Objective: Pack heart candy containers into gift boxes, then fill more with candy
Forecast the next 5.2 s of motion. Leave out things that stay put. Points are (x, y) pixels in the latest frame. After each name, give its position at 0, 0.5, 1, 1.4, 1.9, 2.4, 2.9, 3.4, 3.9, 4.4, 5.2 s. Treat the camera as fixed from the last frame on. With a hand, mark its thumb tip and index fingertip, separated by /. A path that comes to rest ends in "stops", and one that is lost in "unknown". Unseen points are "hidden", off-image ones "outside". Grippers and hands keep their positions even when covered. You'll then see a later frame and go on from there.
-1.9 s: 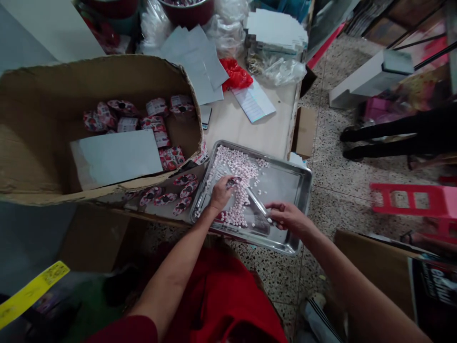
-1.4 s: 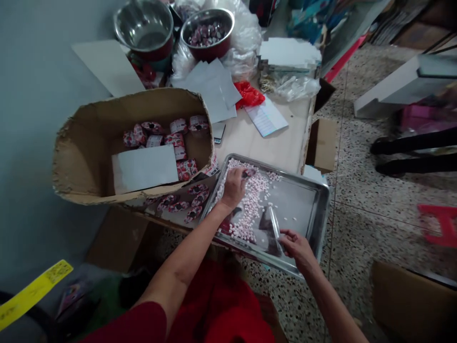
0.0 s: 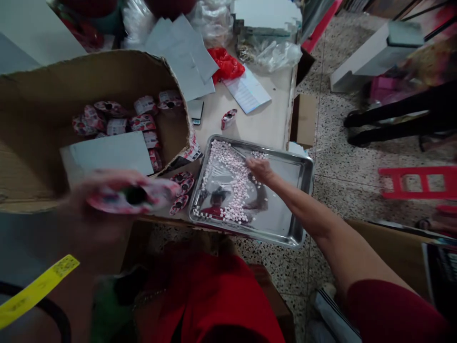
narrow metal scoop: (239, 154) (254, 185) (237, 187) (241, 183) (235, 183) (254, 202) (243, 188) (241, 189) (244, 191) (247, 175) (246, 185)
pink printed candy pouch: (206, 156) (227, 155) (237, 163) (229, 162) (230, 170) (223, 177) (239, 171) (231, 168) (234, 174) (241, 160) (234, 171)
right hand: (252, 167)/(249, 162) (256, 192)/(255, 188) (236, 189)/(236, 183) (246, 195)/(244, 189) (239, 190)/(237, 187) (255, 217)/(255, 209) (241, 196)/(240, 189) (247, 201)/(242, 194) (250, 203)/(246, 199) (249, 186)/(247, 182) (253, 196)/(248, 193)

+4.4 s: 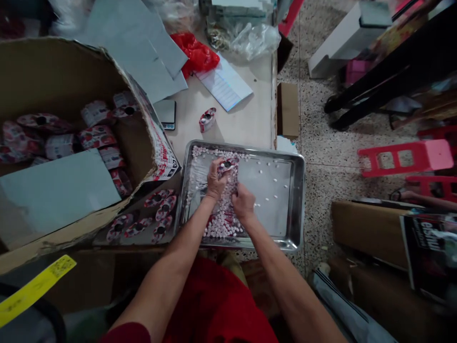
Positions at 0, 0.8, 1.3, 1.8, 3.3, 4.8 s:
narrow metal scoop: (236, 181) (236, 211) (266, 217) (264, 207) (241, 206) (245, 251)
pink printed candy pouch: (227, 166) (220, 179) (224, 162) (236, 128) (234, 132) (234, 132)
pink printed candy pouch: hidden hidden hidden hidden (211, 181) (157, 242)
left hand: (228, 169)/(223, 161) (220, 184)/(220, 177) (233, 166)/(228, 157) (231, 136)/(229, 118) (218, 188)/(209, 179) (162, 248)/(153, 242)
right hand: (239, 193)/(236, 189) (245, 215)/(239, 209) (265, 231)/(259, 221) (264, 221)/(263, 211) (247, 217)/(246, 210) (251, 234)/(254, 221)

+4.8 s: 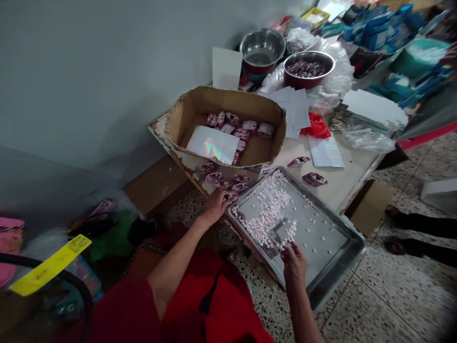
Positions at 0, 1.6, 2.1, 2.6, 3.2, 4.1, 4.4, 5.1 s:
narrow metal scoop: (289, 235) (270, 218) (270, 218) (270, 218) (270, 218) (287, 218) (289, 219) (305, 212)
pink printed candy pouch: (298, 162) (298, 162) (298, 162) (298, 162) (297, 158) (250, 167) stops
pink printed candy pouch: (314, 179) hidden (248, 170) (232, 167) stops
pink printed candy pouch: (230, 195) (194, 172) (207, 144) (210, 125) (206, 126) (250, 198) (257, 195) (282, 190)
large open cardboard box: (226, 131) (226, 131) (226, 120) (223, 111) (222, 112) (248, 121) stops
left hand: (229, 201)/(229, 193) (195, 176)/(193, 170) (206, 147)/(205, 139) (213, 128)/(211, 122) (209, 130)/(206, 123) (249, 201)/(247, 194) (259, 199)/(254, 192) (284, 195)/(282, 190)

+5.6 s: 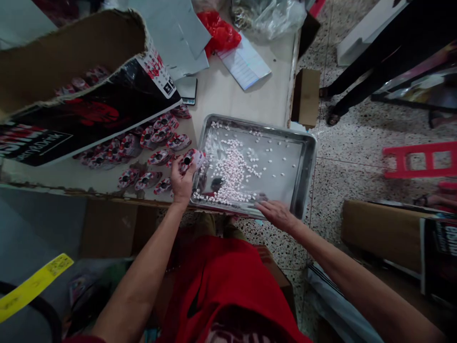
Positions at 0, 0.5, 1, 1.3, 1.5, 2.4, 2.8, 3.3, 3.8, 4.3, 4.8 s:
narrow metal scoop: (246, 205) (239, 171) (261, 170) (246, 170) (249, 171) (245, 167) (265, 146) (251, 156) (241, 160) (248, 172) (258, 171)
pink printed candy pouch: (190, 160) (200, 174) (230, 151) (242, 153) (234, 151) (234, 158) (232, 133) (235, 137) (232, 151) (232, 161) (216, 167)
left hand: (194, 164)/(186, 160) (204, 177)/(194, 171) (234, 156)/(226, 148) (244, 158)/(239, 151) (238, 156)/(232, 148) (233, 160)/(232, 152) (237, 136)/(230, 129) (242, 143)/(233, 137) (231, 156)/(231, 148) (231, 166)/(230, 157) (223, 172)/(218, 165)
right hand: (263, 208)/(256, 205) (250, 185)/(246, 183) (256, 187)/(255, 186) (242, 181)/(242, 178) (247, 186)/(246, 181) (254, 183)/(252, 181) (265, 166)/(263, 166) (248, 173)/(247, 169) (246, 178)/(245, 174) (258, 191)/(256, 187) (254, 181)/(257, 177)

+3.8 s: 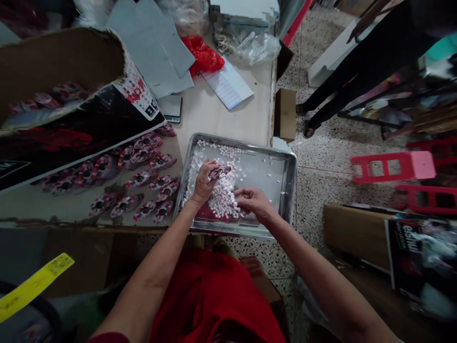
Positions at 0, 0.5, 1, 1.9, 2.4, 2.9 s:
narrow metal scoop: (228, 191) (236, 202) (246, 192) (238, 212) (231, 229) (231, 229)
pink printed candy pouch: (220, 171) (220, 181) (204, 188) (210, 198) (199, 210) (48, 224)
left hand: (219, 176)/(218, 169) (219, 186)/(218, 177) (211, 193)/(206, 185) (212, 203)/(210, 195) (204, 216)/(197, 207) (61, 219)/(44, 219)
right hand: (234, 202)/(233, 196) (246, 217)/(244, 210) (242, 199)/(245, 194) (223, 200)/(218, 195) (238, 204)/(233, 200) (205, 227)/(205, 215)

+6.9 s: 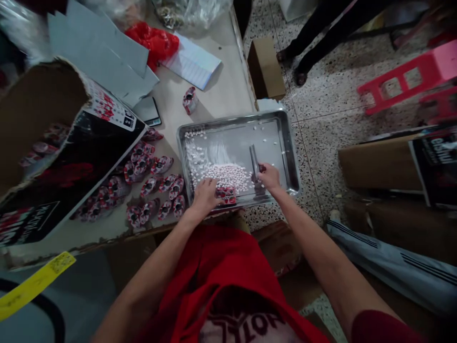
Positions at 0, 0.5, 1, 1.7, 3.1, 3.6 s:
narrow metal scoop: (254, 162) (260, 171) (235, 181) (229, 173) (230, 164) (221, 167)
pink printed candy pouch: (224, 193) (205, 179) (224, 162) (223, 157) (222, 142) (215, 150)
left hand: (220, 197)/(217, 182) (211, 183)/(204, 178) (227, 166)/(221, 161) (216, 160)/(223, 152) (223, 145)/(217, 140) (211, 153)/(214, 145)
right hand: (260, 173)/(257, 166) (266, 185)/(264, 183) (235, 191)/(234, 188) (234, 186)/(234, 182) (230, 172)/(230, 170) (229, 180)/(229, 178)

